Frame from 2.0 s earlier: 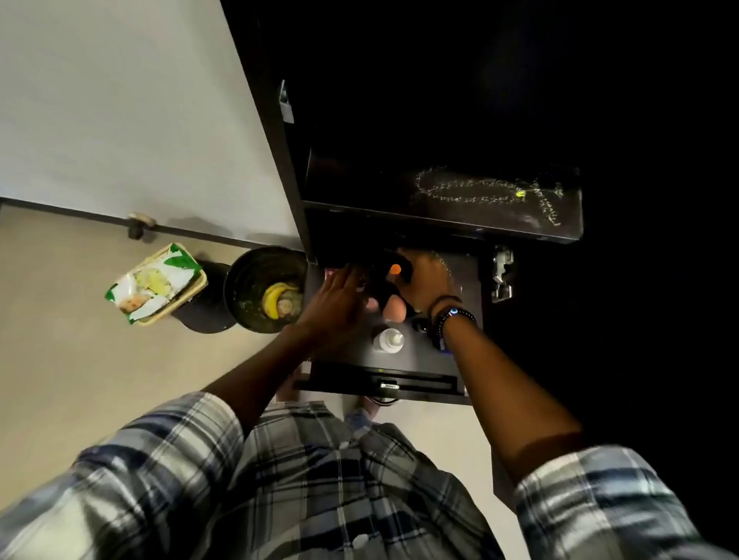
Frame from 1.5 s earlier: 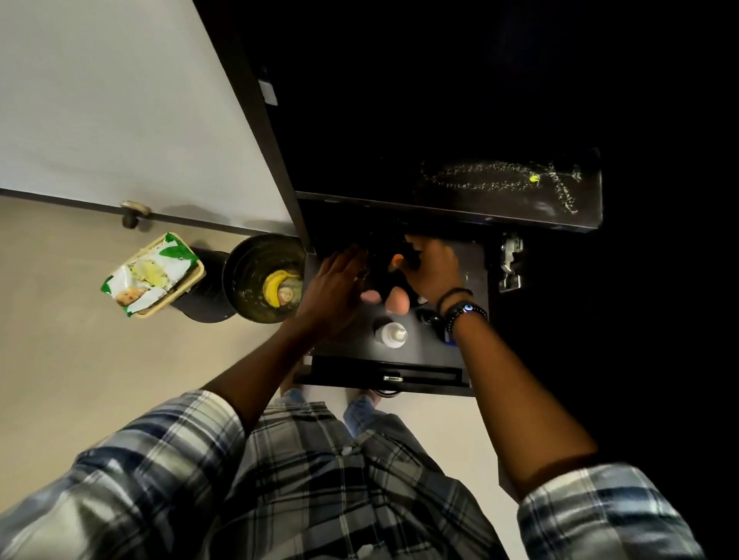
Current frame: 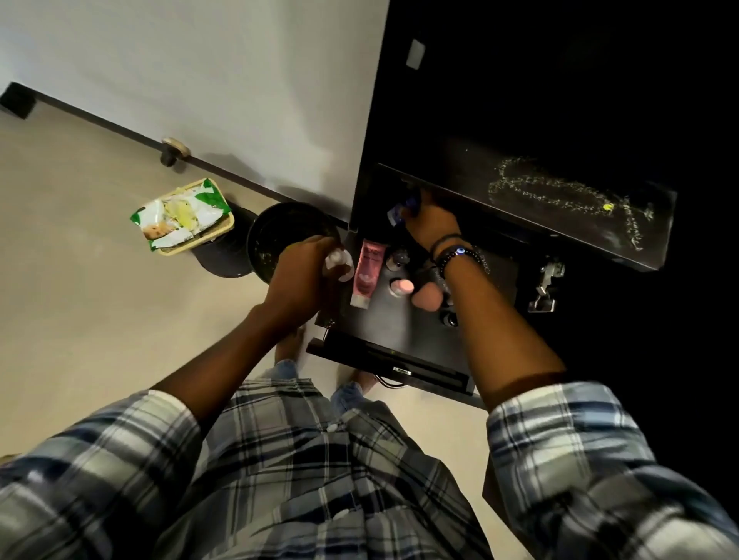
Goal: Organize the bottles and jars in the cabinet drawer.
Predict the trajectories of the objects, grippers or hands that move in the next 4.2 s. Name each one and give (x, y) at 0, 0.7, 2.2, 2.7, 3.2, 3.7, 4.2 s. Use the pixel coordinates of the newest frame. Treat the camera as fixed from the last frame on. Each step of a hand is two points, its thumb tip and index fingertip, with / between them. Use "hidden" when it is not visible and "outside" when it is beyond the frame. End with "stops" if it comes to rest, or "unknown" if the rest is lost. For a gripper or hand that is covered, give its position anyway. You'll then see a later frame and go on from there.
white spray bottle: (338, 262) (348, 251) stops
slim orange-capped bottle: (432, 260) (432, 260) (432, 260) (432, 260) (436, 259) (412, 225) (405, 224)
large peach makeup sponge: (427, 297) hidden (426, 294) (387, 283) stops
left hand: (349, 269)/(344, 249) (363, 253)/(353, 229) (360, 309)/(357, 296) (355, 308)/(354, 293) (354, 307)/(354, 285) (344, 282)/(338, 273) (350, 278)/(346, 266)
right hand: (404, 209)/(415, 198) (417, 254)/(426, 236) (434, 297)/(432, 286) (396, 283)/(399, 286) (447, 263)/(448, 253) (423, 226)/(416, 224) (432, 238)/(436, 221)

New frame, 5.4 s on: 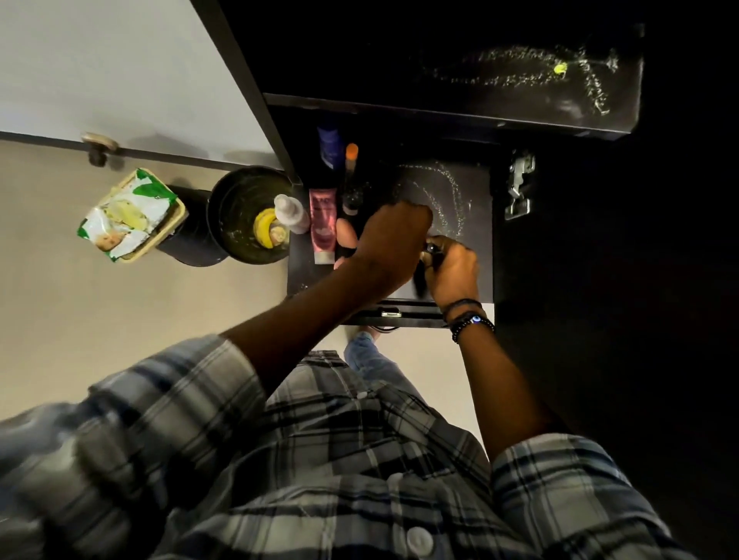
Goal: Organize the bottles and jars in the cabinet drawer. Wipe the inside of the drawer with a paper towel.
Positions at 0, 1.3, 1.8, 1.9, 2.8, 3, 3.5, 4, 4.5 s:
small black bottle: (432, 251) (355, 254) hidden hidden hidden hidden hidden hidden hidden
yellow-white wet wipe: hidden hidden hidden hidden hidden hidden (96, 210) (51, 214) (259, 254)
left hand: (412, 230)/(418, 222) (296, 265)/(297, 254) (214, 281)/(190, 246) (175, 279)/(149, 247) (93, 248)/(85, 235) (105, 246)/(96, 234) (92, 241)/(82, 232) (38, 215)/(48, 209) (237, 261)/(235, 248)
right hand: (431, 254)/(420, 249) (388, 262)/(375, 236) (249, 239)/(233, 198) (199, 242)/(179, 199) (125, 237)/(121, 220) (129, 233)/(121, 217) (109, 216)/(108, 202) (55, 208)/(41, 196) (264, 262)/(277, 218)

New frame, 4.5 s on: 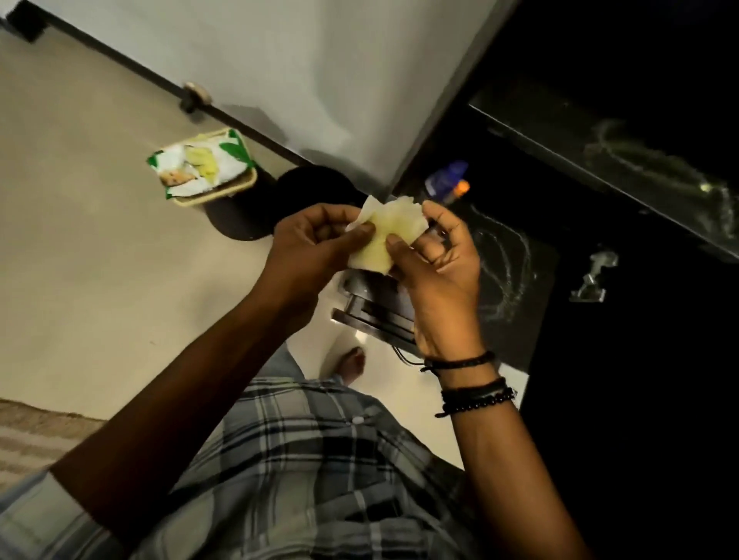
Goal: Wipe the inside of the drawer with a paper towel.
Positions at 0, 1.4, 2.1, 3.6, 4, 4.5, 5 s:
yellow-white wet wipe: (387, 232) (504, 222) (483, 255) (545, 250) (485, 237) (517, 248) (543, 271)
left hand: (366, 231)/(365, 219) (481, 259)/(496, 248) (463, 276)/(472, 268) (470, 201)/(562, 152) (474, 204)/(566, 151) (471, 206)/(563, 152) (474, 216)/(561, 154)
right hand: (389, 241)/(419, 206) (476, 244)/(492, 224) (460, 282)/(473, 258) (515, 279)/(540, 250) (452, 259)/(466, 236) (486, 266)/(506, 254) (507, 279)/(536, 268)

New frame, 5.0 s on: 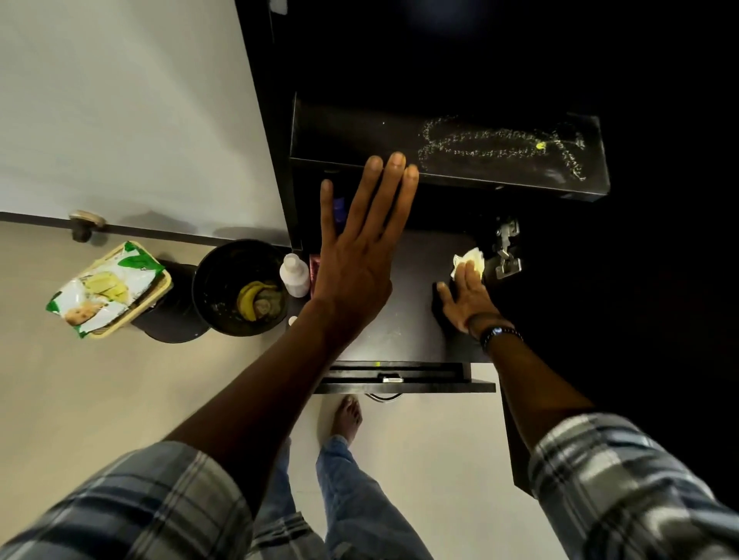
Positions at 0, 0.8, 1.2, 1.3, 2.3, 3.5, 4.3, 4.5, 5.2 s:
yellow-white wet wipe: (469, 263) (396, 306) (470, 282) (466, 252) (455, 280) (417, 330) (473, 296) (463, 240) (432, 329)
left hand: (363, 250)/(406, 170) (364, 246)/(406, 168) (364, 243)/(406, 169) (365, 244)/(405, 170) (363, 240)/(406, 170) (361, 234)/(403, 169) (360, 232)/(401, 167) (361, 234)/(403, 169) (345, 385)/(364, 310)
right hand: (440, 284)/(463, 262) (365, 351)/(388, 316) (429, 312)/(466, 284) (424, 278)/(461, 254) (431, 302)/(450, 279) (413, 372)/(414, 337) (463, 321)/(469, 294) (451, 262)/(456, 240) (434, 351)/(426, 333)

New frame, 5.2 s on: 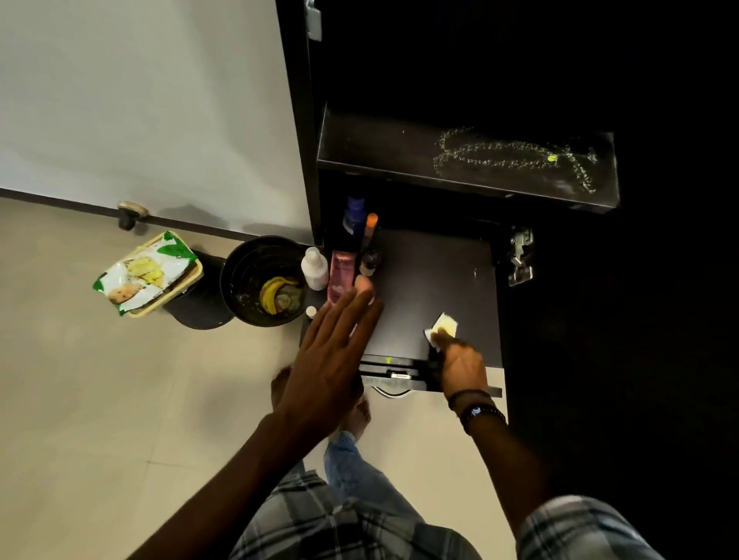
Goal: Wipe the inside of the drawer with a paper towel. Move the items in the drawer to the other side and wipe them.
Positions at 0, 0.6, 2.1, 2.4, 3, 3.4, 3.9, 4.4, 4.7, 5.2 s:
white spray bottle: (314, 268) (314, 268) (314, 268) (318, 265) (427, 252) (494, 251) (516, 250) (503, 252) (495, 254) (495, 254)
large peach makeup sponge: (364, 285) (364, 285) (364, 288) (365, 288) (466, 286) (497, 291) stops
yellow-white wet wipe: (442, 330) (417, 327) (411, 141) stops
left hand: (353, 370)/(375, 301) (323, 381)/(331, 337) (336, 274)/(312, 234) (328, 265)/(318, 244) (433, 257)/(433, 237) (492, 252)/(499, 245) (514, 249)/(527, 238) (508, 249)/(520, 217) (435, 274)/(442, 251) (324, 323)/(336, 286)
right hand: (442, 350)/(436, 333) (418, 342)/(409, 330) (358, 292)/(370, 261) (362, 284)/(365, 281) (472, 279)/(471, 287) (511, 304)/(507, 294) (512, 292)/(505, 291) (518, 289)/(524, 289) (457, 301)/(465, 285) (360, 338)/(367, 300)

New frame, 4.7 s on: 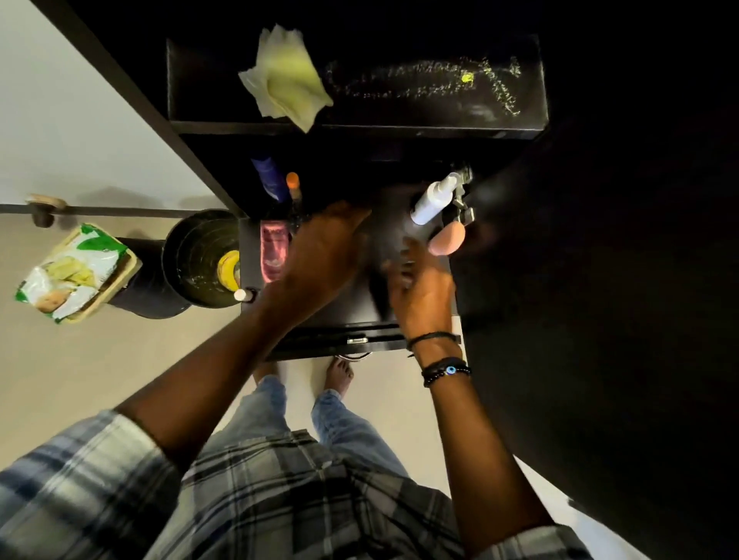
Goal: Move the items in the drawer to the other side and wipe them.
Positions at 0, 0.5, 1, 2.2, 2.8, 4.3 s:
small pink makeup sponge: (287, 301) (287, 301) (290, 298) (439, 272) (436, 272) (426, 271)
small black bottle: hidden (304, 300) hidden (450, 281) stops
white-capped nail polish bottle: (244, 296) hidden hidden (409, 254) (429, 246) (421, 248)
left hand: (362, 235)/(368, 208) (255, 306)/(263, 263) (252, 301)/(257, 289) (396, 250)/(406, 242) (416, 251)/(427, 243) (281, 256)/(269, 250)
right hand: (393, 260)/(401, 240) (299, 313)/(301, 271) (280, 309)/(289, 282) (434, 271)/(442, 276) (434, 276)/(437, 274) (301, 236)/(305, 211)

